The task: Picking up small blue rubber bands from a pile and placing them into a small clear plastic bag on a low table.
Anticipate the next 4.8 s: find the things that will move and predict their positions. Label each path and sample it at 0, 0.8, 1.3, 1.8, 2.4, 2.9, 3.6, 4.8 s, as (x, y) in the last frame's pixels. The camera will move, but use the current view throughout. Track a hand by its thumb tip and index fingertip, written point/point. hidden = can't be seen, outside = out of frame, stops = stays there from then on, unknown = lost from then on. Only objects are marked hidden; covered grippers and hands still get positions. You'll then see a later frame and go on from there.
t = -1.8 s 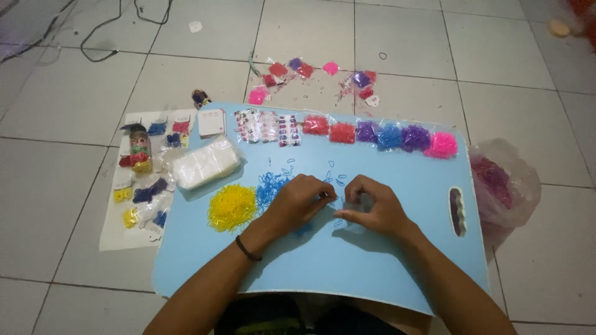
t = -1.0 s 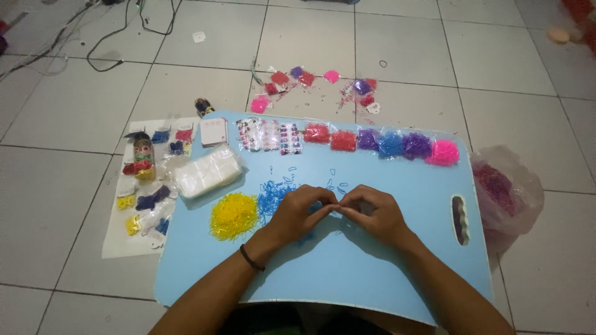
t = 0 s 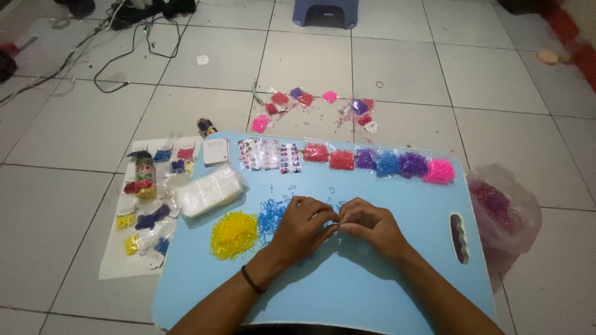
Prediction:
small clear plastic bag: (355, 221) (356, 220) (360, 220) (364, 220) (364, 217) (364, 215) (385, 255) (379, 251)
left hand: (337, 224)/(339, 218) (335, 222)/(338, 217) (334, 217)/(336, 212) (353, 209)/(358, 206) (359, 221)/(368, 220) (318, 262)/(325, 238) (307, 257)/(300, 244) (302, 265)/(300, 262)
right hand: (342, 230)/(340, 226) (345, 225)/(342, 221) (343, 225)/(354, 216) (343, 223)/(355, 214) (342, 223)/(356, 215) (347, 221)/(355, 210) (367, 260)/(379, 247) (365, 252)/(371, 246)

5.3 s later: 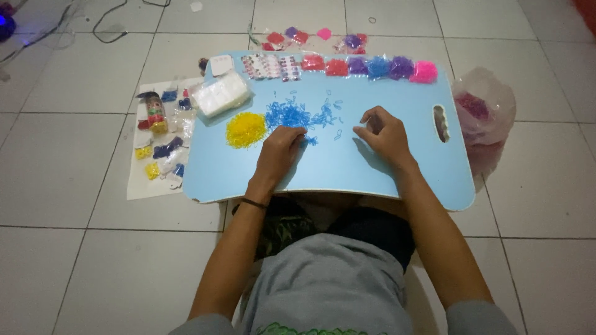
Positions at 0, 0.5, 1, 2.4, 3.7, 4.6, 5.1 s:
small clear plastic bag: (370, 127) (370, 125) (370, 127) (363, 158) (360, 154) stops
left hand: (299, 137)/(304, 131) (300, 135)/(305, 128) (302, 137)/(305, 133) (356, 152)/(362, 148) (307, 150)/(298, 145) (300, 146)/(300, 141) (304, 144)/(300, 144)
right hand: (356, 128)/(363, 122) (357, 127)/(363, 121) (358, 129)/(363, 123) (349, 159)/(348, 147) stops

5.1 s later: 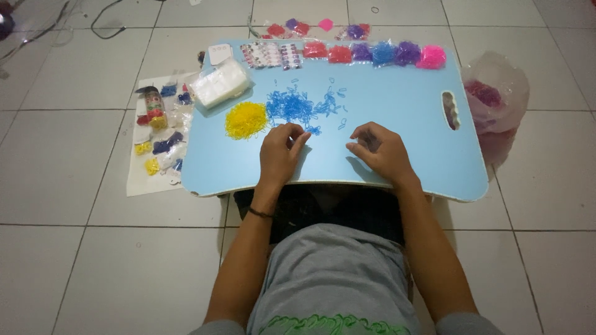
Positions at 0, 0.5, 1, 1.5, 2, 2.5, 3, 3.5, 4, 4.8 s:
left hand: (307, 133)/(303, 134) (305, 135)/(303, 132) (302, 134)/(304, 127) (301, 136)/(298, 126) (302, 140)/(302, 137) (300, 137)/(297, 137) (303, 138)/(301, 140) (307, 142)/(304, 142) (307, 143)/(305, 141) (311, 143)/(308, 145)

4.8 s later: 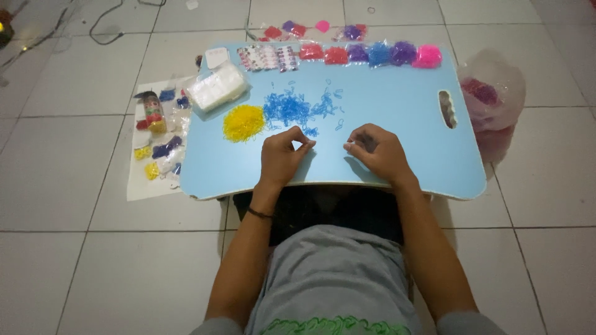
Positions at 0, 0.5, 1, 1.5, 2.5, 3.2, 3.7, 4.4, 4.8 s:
small clear plastic bag: (363, 142) (369, 145) (371, 145) (370, 144) (376, 141) (361, 154) (365, 151) (354, 167) (343, 163)
left hand: (309, 143)/(307, 145) (343, 130)/(368, 121) (362, 138)/(371, 125) (356, 130)/(365, 132) (303, 141)/(295, 131) (299, 140)/(295, 141) (325, 150)/(319, 145) (347, 166)/(346, 164) (353, 167)/(351, 158)
right hand: (349, 148)/(352, 142) (349, 147)/(356, 145) (352, 145)/(361, 149) (349, 147)/(359, 147) (358, 138)/(370, 135) (357, 134)/(354, 128) (349, 138)/(366, 138) (353, 148)/(361, 134) (334, 156)/(335, 141)

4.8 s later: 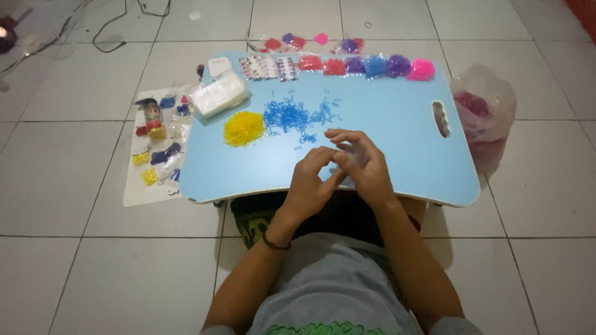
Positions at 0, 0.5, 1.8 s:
left hand: (349, 168)/(347, 160) (327, 153)/(325, 151) (335, 174)/(340, 152)
right hand: (330, 157)/(332, 143) (348, 151)/(350, 154) (335, 181)/(334, 154)

